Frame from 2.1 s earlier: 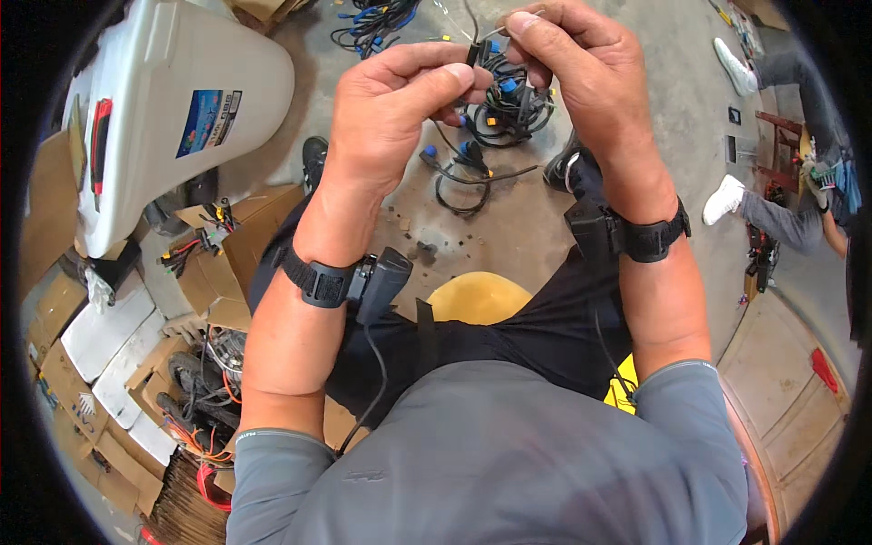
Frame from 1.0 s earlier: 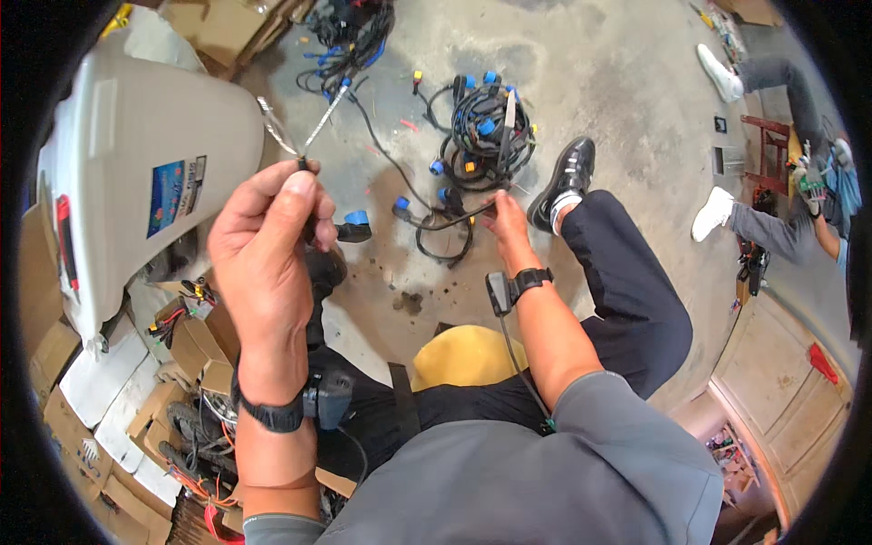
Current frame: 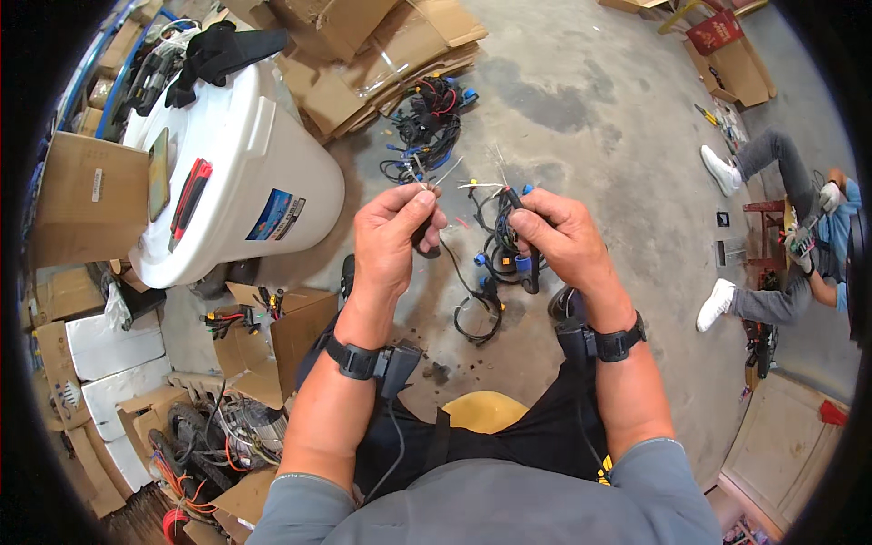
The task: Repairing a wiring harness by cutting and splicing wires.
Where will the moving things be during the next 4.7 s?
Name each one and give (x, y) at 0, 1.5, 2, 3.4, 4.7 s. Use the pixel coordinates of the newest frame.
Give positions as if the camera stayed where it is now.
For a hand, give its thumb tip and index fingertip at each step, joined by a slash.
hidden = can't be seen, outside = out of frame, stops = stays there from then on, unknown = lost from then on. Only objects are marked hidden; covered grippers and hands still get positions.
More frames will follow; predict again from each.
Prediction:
short black cable with angled blue connector: (422, 229) (445, 235) (434, 235) (446, 218) (448, 225)
left hand: (422, 194)/(433, 192) (445, 210)/(444, 194) (456, 220)/(449, 197) (459, 208)/(459, 189) (466, 224)/(461, 221)
right hand: (514, 216)/(512, 224) (504, 231)/(518, 225) (501, 234)/(515, 228) (512, 217)/(516, 209) (500, 236)/(507, 226)

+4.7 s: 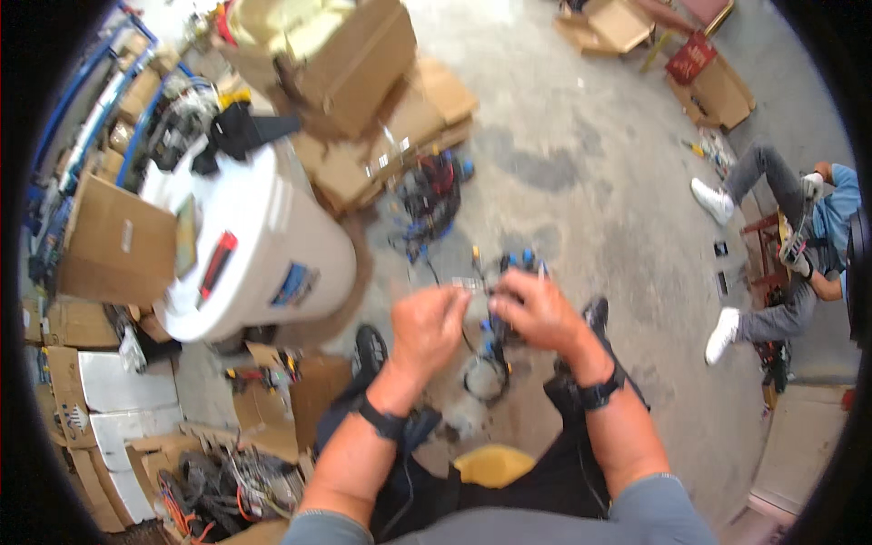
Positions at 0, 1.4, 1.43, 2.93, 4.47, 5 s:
short black cable with straight blue connector: (510, 300) (518, 291) (518, 293) (491, 310) (484, 305) (500, 329)
right hand: (495, 304)/(502, 294) (502, 289)/(503, 277) (500, 290)/(501, 278) (493, 290)/(486, 280) (472, 305)/(457, 280) (493, 282)/(482, 296)

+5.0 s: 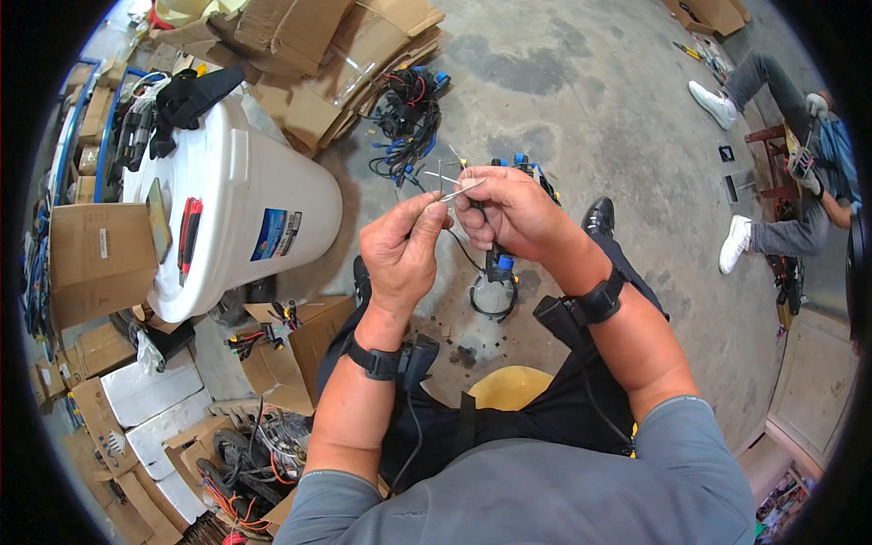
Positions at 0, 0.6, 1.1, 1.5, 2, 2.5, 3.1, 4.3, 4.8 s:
short black cable with angled blue connector: (425, 218) (419, 224) (425, 228) (432, 220) (426, 226) (422, 235) (430, 232) (460, 237) (443, 225)
short black cable with straight blue connector: (488, 234) (499, 219) (497, 222) (504, 219) (509, 218) (514, 207) (507, 199) (512, 224) (498, 225)
left hand: (436, 207)/(438, 194) (447, 211)/(448, 201) (455, 218)/(451, 203) (458, 214)/(452, 196) (456, 219)/(451, 210) (457, 225)/(452, 229) (456, 212)/(450, 217) (449, 207)/(454, 217) (451, 207)/(454, 212)
right hand: (472, 181)/(461, 199) (479, 188)/(471, 205) (482, 201)/(488, 216) (482, 189)/(490, 207) (482, 196)/(485, 218) (479, 231)/(481, 228) (477, 203)/(493, 198) (483, 203)/(473, 200) (478, 193)/(468, 184)

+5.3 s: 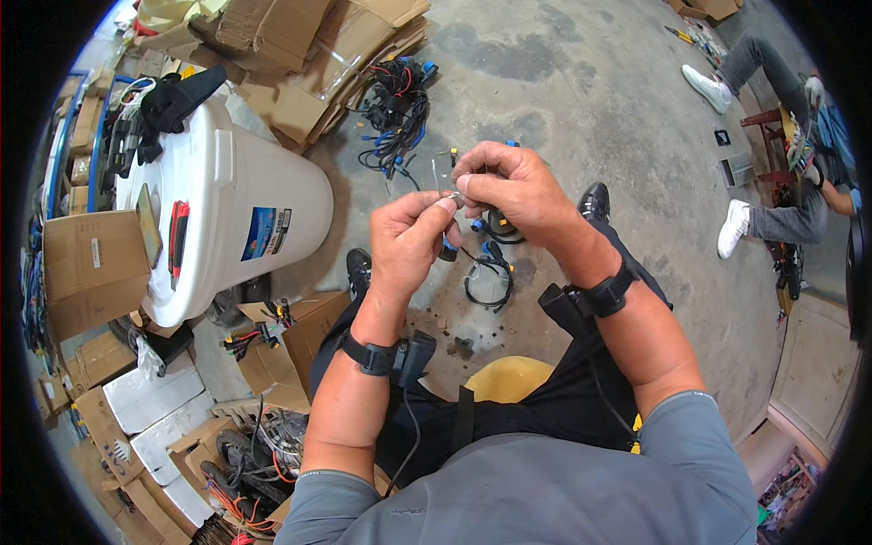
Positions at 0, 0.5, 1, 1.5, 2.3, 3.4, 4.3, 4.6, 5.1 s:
short black cable with angled blue connector: (441, 234) (441, 227) (428, 220) (424, 220) (426, 230) (438, 244) (414, 227) (426, 231) (401, 219)
short black cable with straight blue connector: (482, 207) (470, 205) (454, 191) (452, 201) (466, 186) (492, 200) (491, 195) (492, 195) (488, 220)
left hand: (445, 201)/(458, 201) (440, 199)/(454, 192) (421, 193)/(434, 187) (430, 193)/(439, 189) (427, 199)/(435, 209) (430, 214)/(432, 233) (437, 214)/(436, 213) (443, 217)/(439, 218) (452, 226)/(451, 223)
right hand: (465, 183)/(456, 181) (477, 153)/(465, 161) (506, 121)/(495, 112) (463, 182)/(452, 163) (481, 157)/(464, 161) (466, 235)/(466, 218) (471, 213)/(470, 207) (473, 212)/(482, 211) (465, 198)/(467, 211)

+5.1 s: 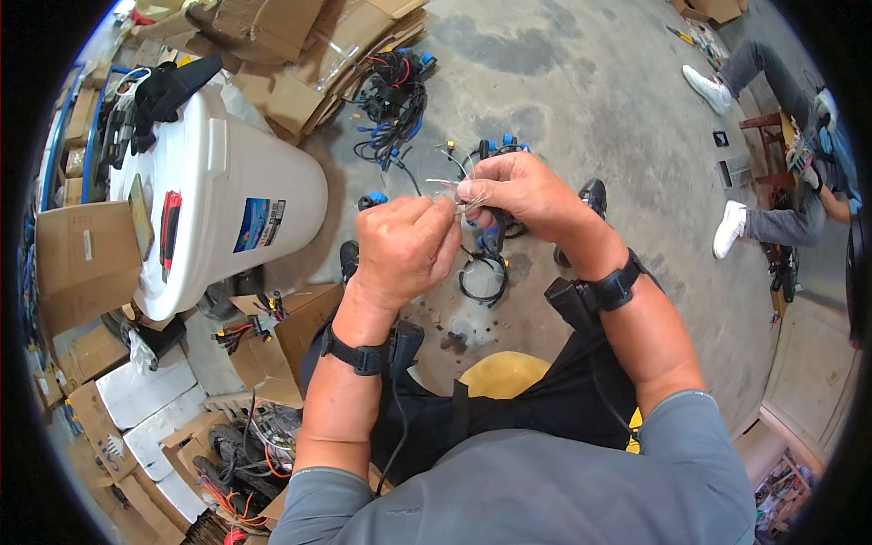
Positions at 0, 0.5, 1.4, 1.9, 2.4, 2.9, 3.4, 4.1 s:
short black cable with angled blue connector: (398, 210) (423, 224) (413, 216) (418, 226) (416, 236) (432, 248) (434, 245) (438, 234)
short black cable with straight blue connector: (486, 213) (486, 208) (489, 222) (485, 252) (489, 257) (543, 198) (536, 189) (501, 218)
left hand: (450, 219)/(449, 215) (453, 210)/(451, 212) (444, 211)/(447, 207) (446, 235)/(446, 220) (451, 247)/(447, 243) (455, 232)/(449, 242) (450, 213)/(446, 223) (447, 218)/(448, 198)
right hand: (463, 190)/(466, 203) (468, 187)/(462, 191) (483, 173)/(466, 179) (478, 219)/(466, 248) (476, 250)/(476, 265) (479, 252)/(495, 244) (478, 226)/(490, 219) (480, 234)/(477, 215)

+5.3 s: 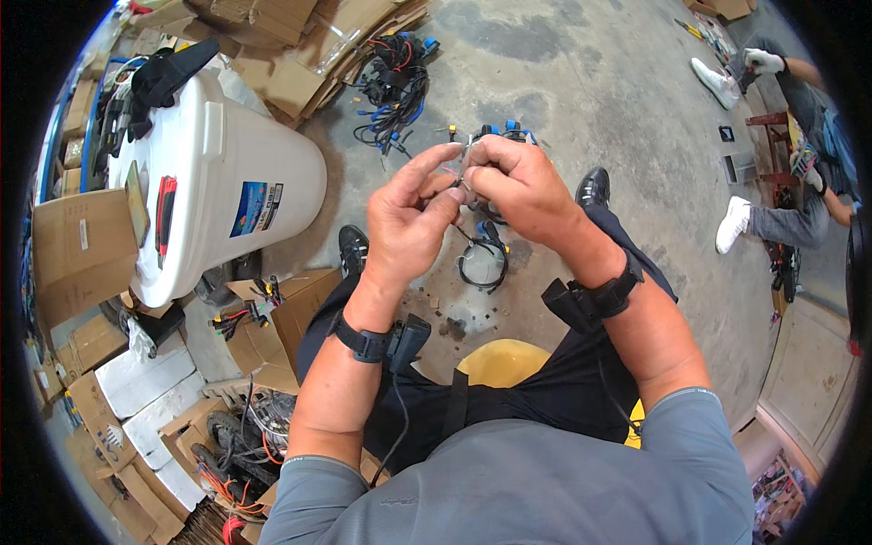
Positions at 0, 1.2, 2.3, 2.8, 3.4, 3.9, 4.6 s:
short black cable with straight blue connector: (485, 199) (482, 201) (489, 190) (484, 183) (483, 190) (484, 194) (466, 160)
left hand: (460, 194)/(460, 154) (449, 196)/(454, 149) (429, 179)/(431, 161) (418, 167)/(430, 164) (426, 166)/(425, 154) (426, 176)/(424, 164) (412, 168)/(414, 159)
right hand: (478, 171)/(473, 173) (473, 187)/(466, 180) (486, 184)/(457, 162) (468, 177)/(465, 167) (473, 190)/(467, 180) (480, 176)/(465, 174) (478, 159)/(475, 155)

